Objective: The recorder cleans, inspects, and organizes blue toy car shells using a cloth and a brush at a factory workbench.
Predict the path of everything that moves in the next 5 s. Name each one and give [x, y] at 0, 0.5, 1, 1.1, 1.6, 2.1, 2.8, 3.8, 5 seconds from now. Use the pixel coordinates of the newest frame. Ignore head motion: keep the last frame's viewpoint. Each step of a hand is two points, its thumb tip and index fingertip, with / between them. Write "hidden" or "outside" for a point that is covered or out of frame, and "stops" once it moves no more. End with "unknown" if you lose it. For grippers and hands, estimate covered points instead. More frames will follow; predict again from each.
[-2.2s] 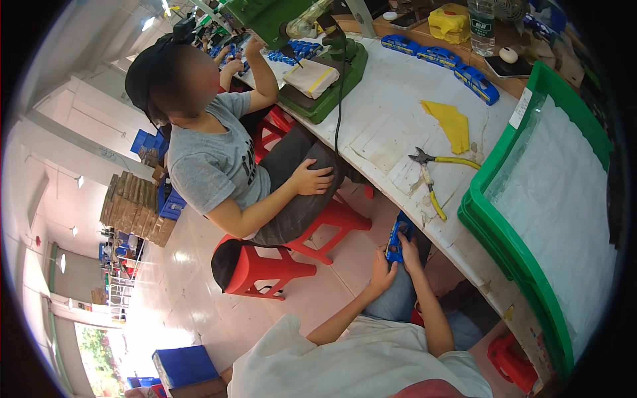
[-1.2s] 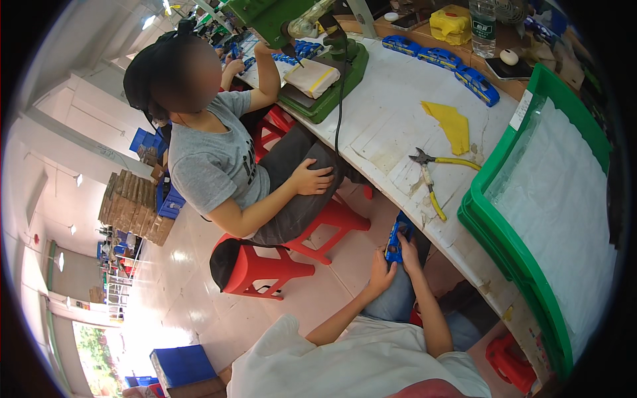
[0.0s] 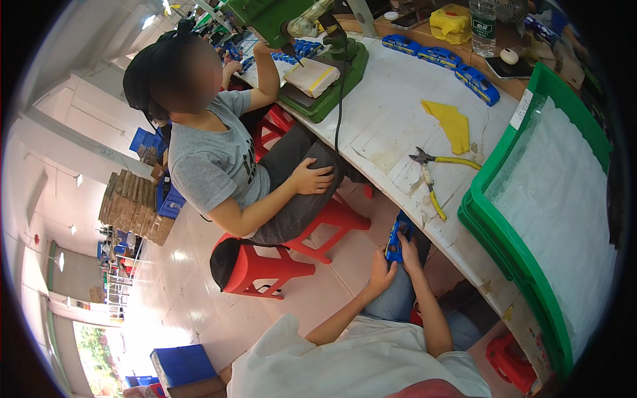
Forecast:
left hand: [393, 261]/[387, 247] [395, 261]/[388, 246] [396, 261]/[388, 246] [396, 261]/[388, 246] [396, 261]/[388, 246] [396, 261]/[388, 246] [396, 261]/[388, 245] [393, 229]/[387, 222] [397, 237]/[395, 232]

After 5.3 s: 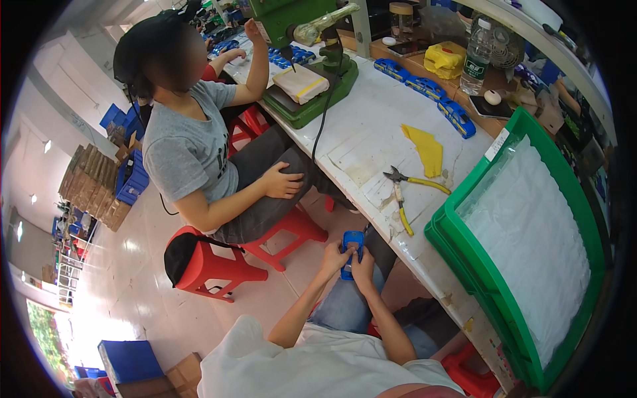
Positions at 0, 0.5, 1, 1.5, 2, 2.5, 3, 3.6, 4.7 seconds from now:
blue toy car shell: [351, 250] [339, 245] [346, 234] [354, 236] [340, 257] [336, 254] [341, 249] [346, 249] [337, 253]
left hand: [353, 249]/[348, 248] [340, 239]/[338, 237] [347, 245]/[346, 235] [352, 246]/[351, 235] [339, 263]/[336, 256] [339, 261]/[334, 257] [350, 266]/[342, 261] [358, 262]/[347, 256] [333, 255]/[340, 254]
right hand: [356, 250]/[356, 247] [346, 258]/[347, 255] [353, 247]/[350, 247] [358, 249]/[360, 244] [344, 265]/[347, 262] [341, 263]/[345, 262] [339, 262]/[345, 259] [340, 264]/[348, 261] [343, 266]/[345, 252]

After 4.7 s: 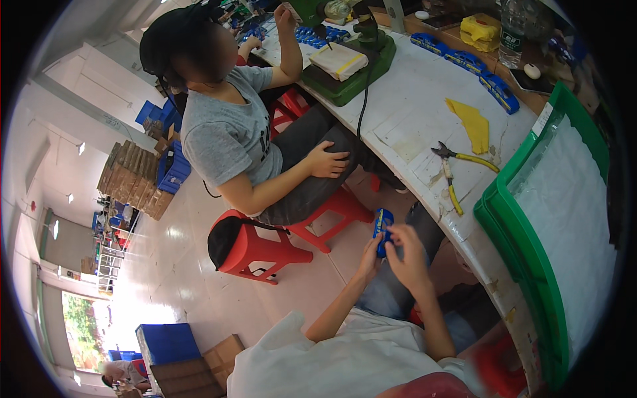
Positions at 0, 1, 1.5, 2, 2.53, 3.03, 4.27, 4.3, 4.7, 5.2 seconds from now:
blue toy car shell: [383, 232] [412, 231] [401, 246] [390, 203] [378, 230] [369, 199] [386, 224] [387, 225] [397, 226] [394, 228]
yellow wiping cloth: [472, 122] [472, 118] [405, 202] [376, 227] [406, 209] [422, 213] [435, 200] [434, 200] [428, 229] [425, 224]
left hand: [379, 234]/[386, 233] [402, 233]/[414, 230] [396, 232]/[408, 230] [371, 219]/[388, 210] [356, 226]/[385, 223] [343, 199]/[377, 186] [351, 224]/[394, 213] [349, 224]/[393, 213] [354, 229]/[402, 216] [351, 230]/[402, 220]
right hand: [390, 244]/[392, 229] [463, 145]/[471, 137] [414, 192]/[410, 182] [375, 234]/[379, 212] [411, 195]/[397, 199] [437, 205]/[434, 191] [445, 190]/[434, 183] [447, 191]/[436, 184] [432, 209]/[412, 210] [427, 204]/[412, 200]

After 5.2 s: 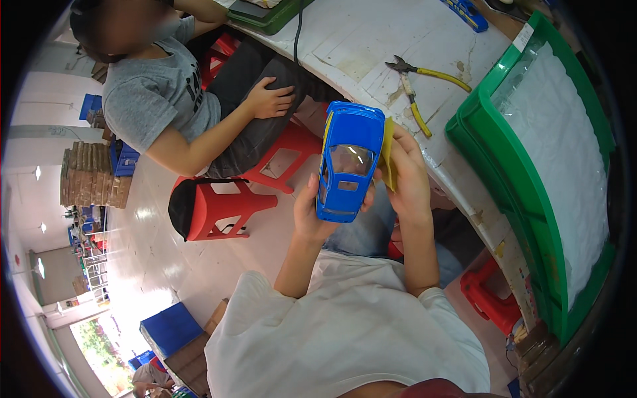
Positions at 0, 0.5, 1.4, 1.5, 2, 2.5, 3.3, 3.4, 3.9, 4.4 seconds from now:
blue toy car shell: [349, 162] [353, 164] [361, 170] [360, 168] [348, 163] [344, 155] [371, 158] stops
yellow wiping cloth: [388, 154] [386, 159] [393, 168] [393, 166] [398, 122] [399, 106] [399, 163] stops
left hand: [296, 174]/[358, 151] [301, 171]/[364, 155] [306, 175]/[367, 158] [305, 171]/[367, 157] [309, 169]/[361, 152] [311, 158]/[352, 141] [340, 157]/[376, 153] stops
right hand: [387, 128]/[367, 126] [397, 130]/[371, 133] [399, 138]/[379, 136] [398, 137]/[377, 137] [426, 121]/[418, 106] [415, 116]/[409, 98] [411, 137]/[392, 133] [409, 138]/[391, 134] [409, 146]/[392, 142] [407, 147]/[389, 145]

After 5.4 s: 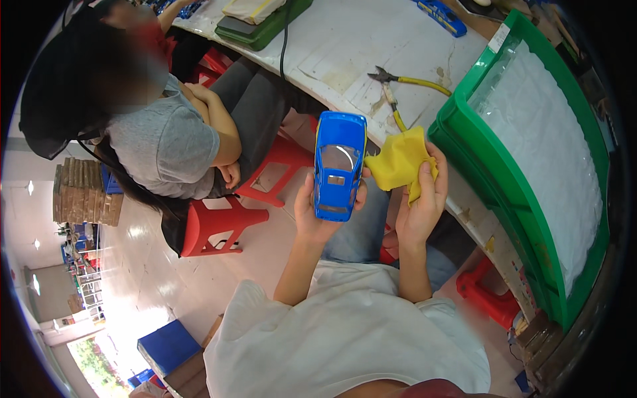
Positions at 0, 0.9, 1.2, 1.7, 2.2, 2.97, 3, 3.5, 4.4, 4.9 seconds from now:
blue toy car shell: [339, 166] [328, 146] [331, 143] [337, 146] [344, 152] [345, 155] [344, 155] [340, 150] [329, 56] [329, 21]
yellow wiping cloth: [401, 161] [324, 215] [338, 222] [375, 204] [364, 149] [395, 182] [393, 184] [388, 194] [342, 190] [344, 191]
left hand: [301, 170]/[349, 154] [294, 155]/[343, 139] [297, 149]/[342, 130] [306, 151]/[345, 133] [312, 161]/[344, 144] [309, 164]/[347, 141] [310, 163]/[347, 140] [308, 158]/[343, 137] [339, 73]/[329, 73] [341, 43]/[331, 30]
right hand: [429, 162]/[425, 142] [345, 234]/[330, 229] [354, 230]/[348, 227] [373, 195]/[384, 188] [362, 142]/[370, 116] [388, 170]/[391, 160] [384, 172]/[389, 162] [371, 180]/[377, 173] [340, 186]/[337, 183] [341, 190]/[336, 184]

